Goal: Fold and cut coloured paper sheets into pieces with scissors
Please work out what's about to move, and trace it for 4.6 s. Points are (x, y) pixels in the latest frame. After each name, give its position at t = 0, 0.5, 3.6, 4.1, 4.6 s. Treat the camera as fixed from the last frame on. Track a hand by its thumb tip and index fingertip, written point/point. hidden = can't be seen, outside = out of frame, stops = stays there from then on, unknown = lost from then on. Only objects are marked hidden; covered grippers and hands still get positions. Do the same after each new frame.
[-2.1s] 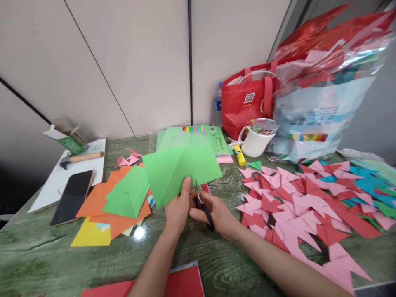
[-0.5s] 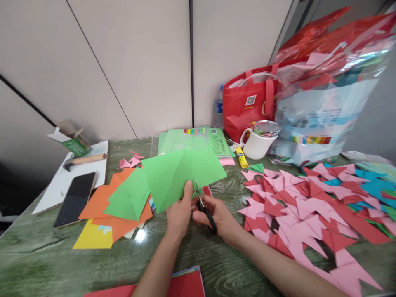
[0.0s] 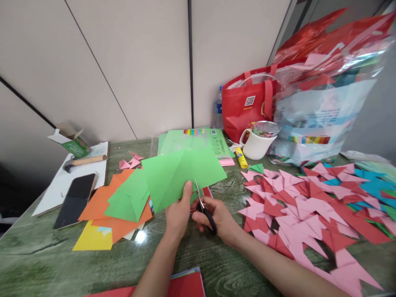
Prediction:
creased green paper square: (171, 178) (175, 178) hidden (177, 179) (156, 189)
green paper strip: (209, 170) (210, 172) hidden (220, 174) (207, 180)
right hand: (191, 217)/(193, 212) (192, 216)/(193, 207) (193, 209)/(199, 211) (194, 208)/(197, 210) (188, 222)/(191, 219)

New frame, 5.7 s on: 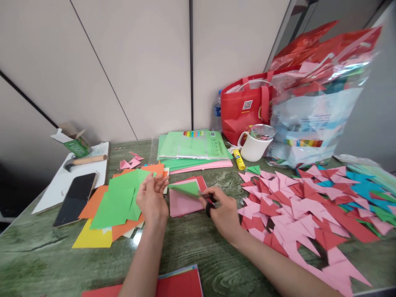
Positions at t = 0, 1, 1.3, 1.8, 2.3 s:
black-handled scissors: (209, 203) (214, 197) (216, 195) (236, 182) (233, 183)
green paper strip: (186, 189) (210, 197) (202, 191) (192, 169) (180, 168)
left hand: (154, 177)/(154, 176) (195, 187)/(191, 188) (194, 185)/(191, 186) (155, 171)/(161, 170) (179, 176)/(177, 168)
right hand: (206, 201)/(204, 196) (206, 190)/(200, 185) (205, 191)/(202, 182) (225, 175)/(231, 170) (222, 176)/(225, 169)

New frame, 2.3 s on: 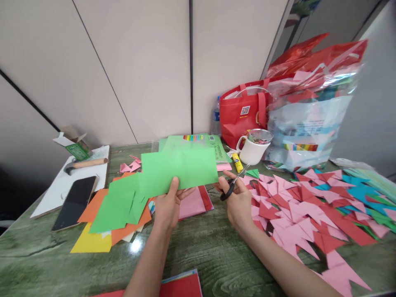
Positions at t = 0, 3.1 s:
black-handled scissors: (232, 186) (204, 211)
left hand: (179, 178)/(178, 171) (187, 188)/(187, 186)
right hand: (222, 179)/(224, 172) (190, 222)/(194, 209)

